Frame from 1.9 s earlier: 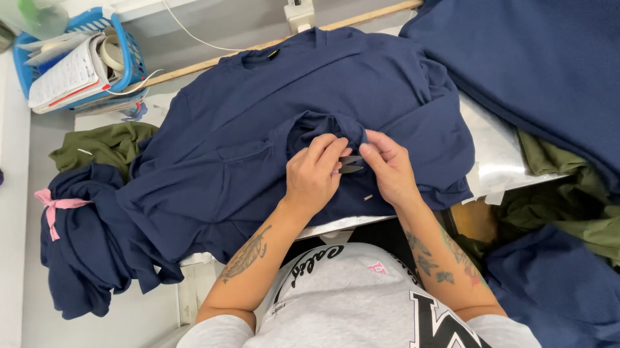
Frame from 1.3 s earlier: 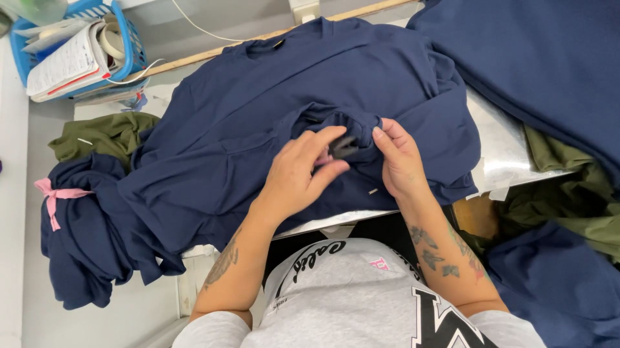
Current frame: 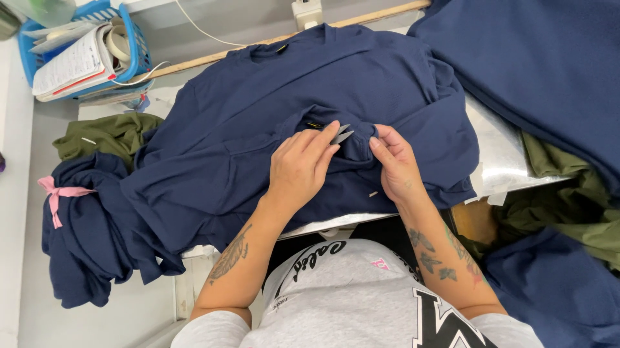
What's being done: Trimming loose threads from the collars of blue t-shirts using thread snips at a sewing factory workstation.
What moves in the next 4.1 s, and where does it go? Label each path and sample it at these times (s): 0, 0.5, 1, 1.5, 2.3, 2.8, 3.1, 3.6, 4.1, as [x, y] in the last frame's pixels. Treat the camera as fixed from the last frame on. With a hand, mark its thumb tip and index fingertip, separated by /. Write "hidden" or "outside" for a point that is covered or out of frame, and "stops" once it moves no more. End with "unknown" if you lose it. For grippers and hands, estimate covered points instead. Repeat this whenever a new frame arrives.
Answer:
black thread snips: [339, 136] [336, 138] [287, 129] [207, 175] [185, 173] [191, 203] [189, 202] [202, 254] [200, 225]
navy blue t-shirt: [266, 169] [263, 172] [297, 178] [309, 169] [332, 172] [292, 182] [288, 183] [316, 173] [317, 184]
left hand: [336, 145]/[338, 125] [331, 147]/[335, 130] [293, 139]/[284, 118] [218, 163]/[215, 161] [210, 172]/[199, 160] [208, 193]/[199, 184] [209, 198]/[207, 189] [224, 244]/[217, 236] [225, 219]/[217, 217]
right hand: [373, 138]/[366, 128] [371, 142]/[364, 132] [362, 155]/[365, 128] [394, 132]/[392, 94] [430, 186]/[430, 191] [354, 197]/[379, 125] [332, 192]/[345, 142] [458, 104]/[483, 68] [458, 203]/[457, 205]

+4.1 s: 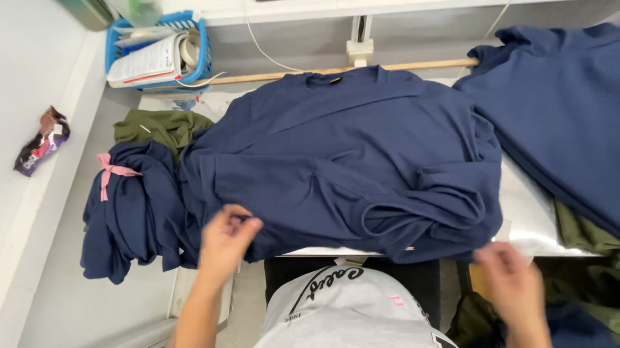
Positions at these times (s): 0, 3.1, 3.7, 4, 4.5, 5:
black thread snips: [233, 224] hidden [232, 171] [229, 174] [233, 181] [231, 226]
navy blue t-shirt: [349, 208] outside [513, 120] stops
navy blue t-shirt: [339, 121] [339, 121] [329, 158] [333, 158] [349, 186] [351, 188]
left hand: [257, 223]/[250, 219] [515, 26]/[516, 45] [237, 169]/[233, 160] [235, 171]/[234, 166] [240, 180]/[237, 172] [232, 228]/[232, 228]
right hand: [482, 254]/[481, 256] outside [444, 157]/[431, 156] [438, 167]/[439, 149] [496, 227]/[510, 232] [514, 225]/[525, 226]

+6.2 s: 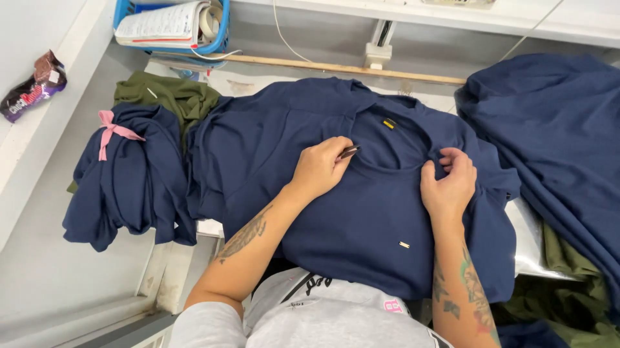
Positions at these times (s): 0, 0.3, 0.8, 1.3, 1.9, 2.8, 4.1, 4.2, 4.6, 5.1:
black thread snips: [347, 153] [350, 154] [347, 152] [359, 126] [339, 111] [409, 183] [417, 191] stops
navy blue t-shirt: [358, 203] [362, 203] [361, 208] [357, 207] [360, 205] [375, 224] [382, 227] stops
left hand: [351, 151]/[352, 150] [349, 153]/[352, 152] [351, 152]/[351, 149] [367, 134]/[362, 110] [347, 111]/[344, 109] [406, 191]/[413, 174] [413, 198]/[414, 187] stops
right hand: [429, 164]/[445, 154] [429, 157]/[441, 154] [464, 171]/[461, 173] [438, 191]/[444, 180] [440, 204]/[450, 184] [440, 199]/[445, 186] stops

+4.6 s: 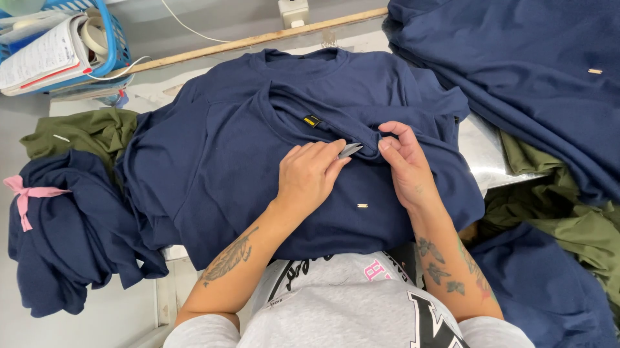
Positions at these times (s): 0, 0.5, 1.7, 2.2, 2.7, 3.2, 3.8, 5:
navy blue t-shirt: [325, 198] [326, 197] [327, 198] [326, 198] [327, 199] [347, 189] [355, 178] [325, 196]
left hand: [347, 159]/[345, 145] [350, 159]/[347, 145] [352, 158]/[350, 144] [351, 158]/[349, 145] [352, 158]/[348, 145] [359, 159]/[354, 146] [345, 147]/[341, 139] [359, 149]/[355, 136]

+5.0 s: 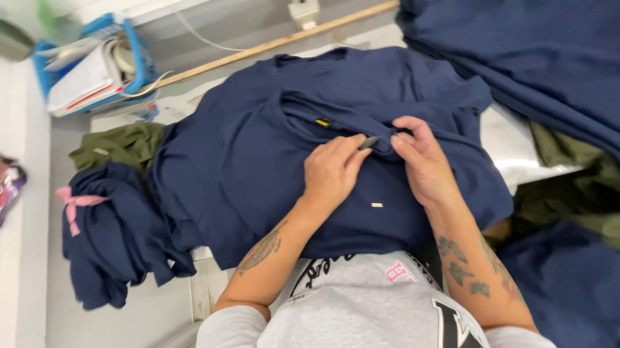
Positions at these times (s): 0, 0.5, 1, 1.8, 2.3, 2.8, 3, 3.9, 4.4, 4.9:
black thread snips: [366, 144] [371, 143] [359, 144] [333, 139] [336, 139] [334, 140] stops
navy blue t-shirt: [339, 198] [324, 194] [320, 201] [315, 198] [319, 197] stops
left hand: [371, 150]/[366, 137] [367, 144]/[373, 129] [352, 142]/[358, 133] [355, 139]/[353, 123] [353, 139]/[353, 128] stops
right hand: [398, 141]/[398, 124] [380, 156]/[393, 130] [385, 147]/[389, 123] [382, 134]/[379, 134] [379, 138]/[377, 139] [379, 141]/[378, 139] [378, 140]/[378, 139] [379, 142]/[378, 141] [370, 147]/[378, 139] [370, 147]/[378, 139]

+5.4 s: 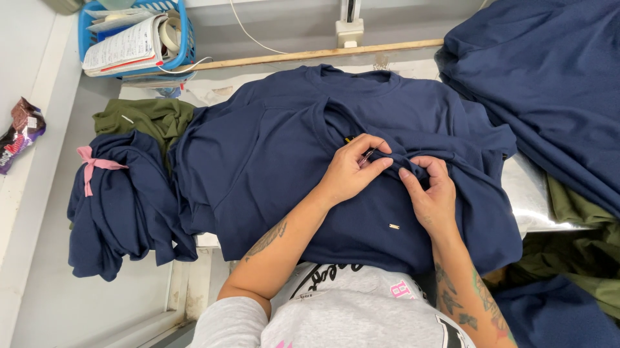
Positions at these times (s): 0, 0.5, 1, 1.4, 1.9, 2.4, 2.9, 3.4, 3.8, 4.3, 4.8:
black thread snips: [365, 157] [365, 157] [355, 129] [330, 101] [270, 130] [284, 143] [404, 178] [408, 178] [399, 172] [409, 200] [405, 213]
navy blue t-shirt: [346, 208] [346, 208] [342, 198] [342, 194] [351, 187] [351, 190] [357, 191] [357, 190] [354, 192] [350, 187] [348, 187]
left hand: [389, 159]/[389, 149] [389, 159]/[389, 149] [361, 136]/[361, 118] [329, 112]/[328, 95] [281, 126]/[275, 116] [308, 153]/[289, 119] [394, 185]/[405, 168] [396, 182]/[407, 171] [394, 179]/[399, 163] [405, 202]/[416, 186] [405, 204]/[419, 188]
right hand: [402, 170]/[410, 164] [402, 170]/[410, 164] [406, 172]/[412, 166] [402, 177]/[413, 169] [430, 164]/[432, 180] [430, 163]/[434, 185] [426, 164]/[430, 187] [426, 165]/[429, 186] [426, 165]/[429, 188] [422, 167]/[428, 187] [419, 167]/[427, 186]

